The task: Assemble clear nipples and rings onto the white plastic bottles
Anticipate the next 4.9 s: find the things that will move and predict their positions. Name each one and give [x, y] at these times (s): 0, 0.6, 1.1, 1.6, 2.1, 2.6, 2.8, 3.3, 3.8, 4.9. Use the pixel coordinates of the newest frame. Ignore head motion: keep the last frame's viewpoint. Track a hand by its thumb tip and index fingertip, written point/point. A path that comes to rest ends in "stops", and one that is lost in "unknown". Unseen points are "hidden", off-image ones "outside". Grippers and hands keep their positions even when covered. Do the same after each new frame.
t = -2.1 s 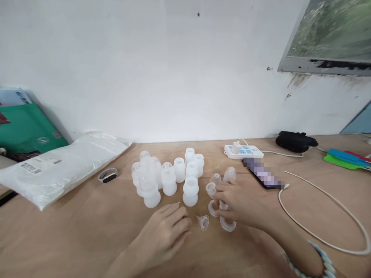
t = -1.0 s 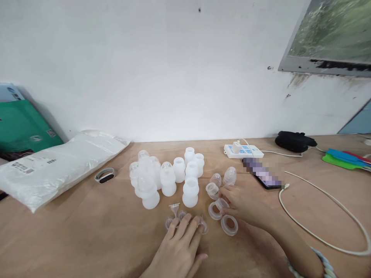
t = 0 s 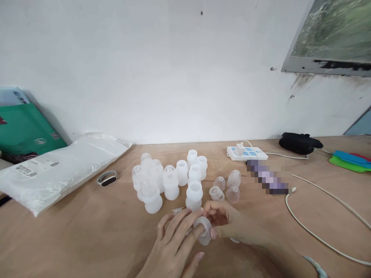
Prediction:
clear plastic screw ring: [203, 230] [196, 230] [196, 235] [193, 237] [191, 233] [209, 212] [216, 184] [195, 188] [193, 192] [193, 194]
clear silicone nipple: [203, 229] [197, 230] [197, 235] [197, 235] [199, 230] [212, 210] [221, 183] [207, 185] [194, 187] [193, 190]
white plastic bottle: [194, 195] [194, 195] [194, 195] [194, 195] [194, 195] [194, 195] [194, 195] [194, 195] [191, 203] [191, 205]
left hand: [189, 242]/[204, 227] [187, 235]/[197, 227] [190, 243]/[198, 229] [197, 243]/[196, 226] [198, 243]/[194, 222] [192, 242]/[195, 217] [185, 232]/[192, 212] [182, 229]/[192, 211] [187, 230]/[199, 212] [195, 228]/[205, 211]
right hand: [209, 240]/[207, 224] [205, 223]/[198, 231] [197, 235]/[202, 234] [200, 230]/[205, 233] [204, 224]/[205, 231] [208, 225]/[204, 201] [214, 193]/[210, 177] [203, 191]/[187, 191] [195, 202]/[186, 183] [191, 201]/[188, 186]

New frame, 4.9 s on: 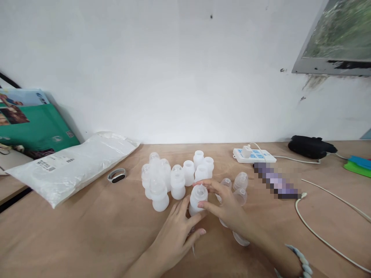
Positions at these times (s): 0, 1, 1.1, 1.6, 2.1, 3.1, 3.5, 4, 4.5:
clear plastic screw ring: [199, 194] [200, 193] [200, 194] [201, 196] [201, 197] [202, 197] [202, 197] [213, 187] [214, 200]
clear silicone nipple: [200, 190] [200, 190] [200, 190] [202, 193] [201, 194] [203, 193] [203, 194] [220, 182] [221, 197]
white plastic bottle: [198, 205] [198, 204] [198, 204] [199, 206] [199, 207] [200, 208] [200, 208] [192, 203] [191, 214]
left hand: [201, 228]/[211, 211] [200, 228]/[208, 215] [200, 229]/[208, 216] [202, 231]/[209, 220] [202, 230]/[210, 218] [201, 228]/[211, 218] [197, 225]/[213, 217] [190, 214]/[186, 198] [192, 224]/[188, 214]
right hand: [198, 201]/[195, 186] [221, 174]/[215, 173] [219, 179]/[215, 173] [202, 202]/[201, 176] [203, 203]/[200, 179] [204, 206]/[199, 176] [203, 209]/[195, 191] [215, 197]/[208, 177] [206, 205]/[208, 196]

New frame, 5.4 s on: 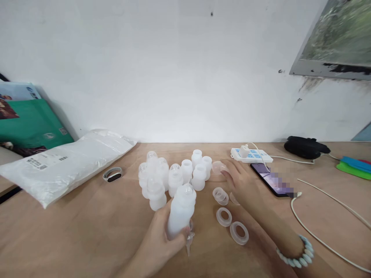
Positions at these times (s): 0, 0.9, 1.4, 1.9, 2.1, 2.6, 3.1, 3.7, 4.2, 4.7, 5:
clear plastic screw ring: [187, 195] [197, 203] [197, 204] [197, 205] [198, 205] [200, 208] [222, 138] [172, 158] stops
clear silicone nipple: [188, 189] [203, 197] [203, 197] [203, 199] [203, 200] [205, 203] [230, 132] [172, 153] stops
white plastic bottle: [181, 214] [186, 220] [185, 223] [185, 224] [185, 225] [187, 227] [205, 152] [171, 165] stops
clear dome cap: [218, 168] [203, 197] [203, 198] [203, 199] [203, 200] [205, 203] [230, 131] [172, 154] stops
left hand: [188, 227]/[188, 214] [185, 239]/[192, 224] [188, 239]/[191, 227] [187, 239]/[190, 232] [188, 239]/[190, 232] [188, 240]/[189, 234] [186, 221]/[189, 204] [185, 225]/[193, 215] [179, 213]/[186, 208] [177, 217]/[188, 209] [176, 215]/[184, 217]
right hand: [226, 172]/[219, 168] [182, 235]/[196, 186] [192, 228]/[200, 189] [194, 221]/[199, 190] [193, 220]/[198, 190] [194, 226]/[201, 195] [218, 143]/[228, 124] [174, 163]/[170, 153] [184, 161]/[183, 149] [189, 170]/[188, 162] [219, 200]/[214, 198]

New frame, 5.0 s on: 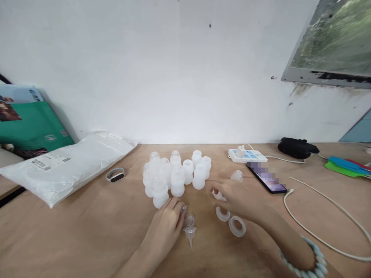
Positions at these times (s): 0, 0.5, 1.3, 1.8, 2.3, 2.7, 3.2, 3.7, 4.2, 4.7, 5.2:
clear plastic screw ring: [223, 212] [207, 202] [199, 212] [199, 216] [197, 215] [198, 219] [196, 230] [194, 226] [195, 218] [189, 159] [198, 150]
clear silicone nipple: [184, 209] [185, 201] [197, 213] [202, 217] [205, 216] [203, 221] [203, 228] [203, 224] [202, 213] [191, 155] [203, 146]
white plastic bottle: [188, 172] [188, 172] [188, 172] [188, 172] [188, 172] [188, 172] [188, 172] [188, 172] [188, 172] [187, 172] [192, 161]
left hand: [179, 212]/[186, 214] [182, 205]/[185, 208] [197, 227]/[207, 220] [199, 227]/[209, 226] [200, 226]/[206, 227] [205, 233]/[193, 209] [205, 246]/[197, 225] [205, 239]/[198, 219] [201, 229]/[200, 210] [196, 229]/[194, 205] [193, 229]/[196, 210]
right hand: [219, 197]/[213, 195] [211, 207]/[206, 201] [201, 218]/[199, 206] [200, 224]/[197, 209] [199, 219]/[206, 222] [197, 222]/[208, 235] [204, 224]/[215, 242] [200, 237]/[199, 227] [196, 229]/[195, 208] [189, 166]/[185, 156] [196, 156]/[198, 147]

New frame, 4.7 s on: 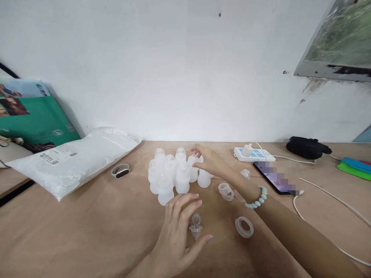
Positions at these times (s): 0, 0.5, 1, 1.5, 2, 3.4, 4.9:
clear plastic screw ring: [195, 157] [205, 148] [221, 183] [222, 196] [226, 199] [225, 202] [219, 195]
clear silicone nipple: [197, 152] [210, 144] [228, 177] [230, 195] [234, 198] [232, 199] [225, 189]
white plastic bottle: [192, 170] [198, 158] [200, 201] [199, 204] [204, 206] [202, 212] [198, 214]
clear dome cap: [245, 175] [245, 175] [245, 175] [245, 175] [245, 175] [245, 175] [226, 187]
left hand: [203, 229]/[201, 204] [200, 228]/[204, 209] [195, 216]/[188, 188] [185, 188]/[196, 206] [203, 220]/[201, 198] [205, 223]/[197, 207] [197, 226]/[192, 206]
right hand: [194, 164]/[191, 154] [202, 153]/[205, 144] [220, 192]/[222, 175] [218, 209]/[219, 189] [235, 184]/[215, 194] [221, 198]/[220, 197] [229, 187]/[221, 176]

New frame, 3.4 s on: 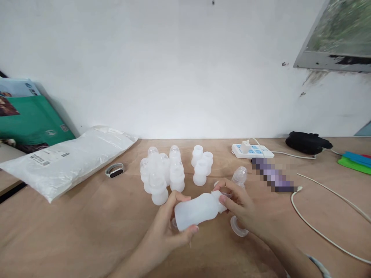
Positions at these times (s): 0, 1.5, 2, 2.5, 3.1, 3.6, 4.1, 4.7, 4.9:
clear plastic screw ring: [219, 201] [212, 194] [214, 194] [215, 200] [214, 200] [215, 203] [230, 191] [192, 153] [186, 159]
clear silicone nipple: [227, 198] [219, 188] [221, 188] [223, 194] [220, 194] [221, 197] [242, 188] [193, 148] [186, 154]
white plastic bottle: [195, 212] [192, 214] [193, 216] [198, 222] [200, 222] [200, 225] [205, 200] [187, 163] [185, 171]
clear dome cap: [240, 175] [219, 186] [221, 187] [224, 193] [220, 194] [222, 197] [243, 188] [193, 148] [186, 154]
left hand: [196, 224]/[190, 207] [190, 226]/[185, 205] [192, 231]/[187, 207] unknown
right hand: [215, 197]/[214, 196] [222, 186]/[215, 174] [218, 198]/[217, 175] [210, 225]/[221, 178] [202, 227]/[219, 181] [201, 230]/[218, 186] [230, 195]/[241, 175] [191, 157]/[188, 144] [187, 166]/[182, 151]

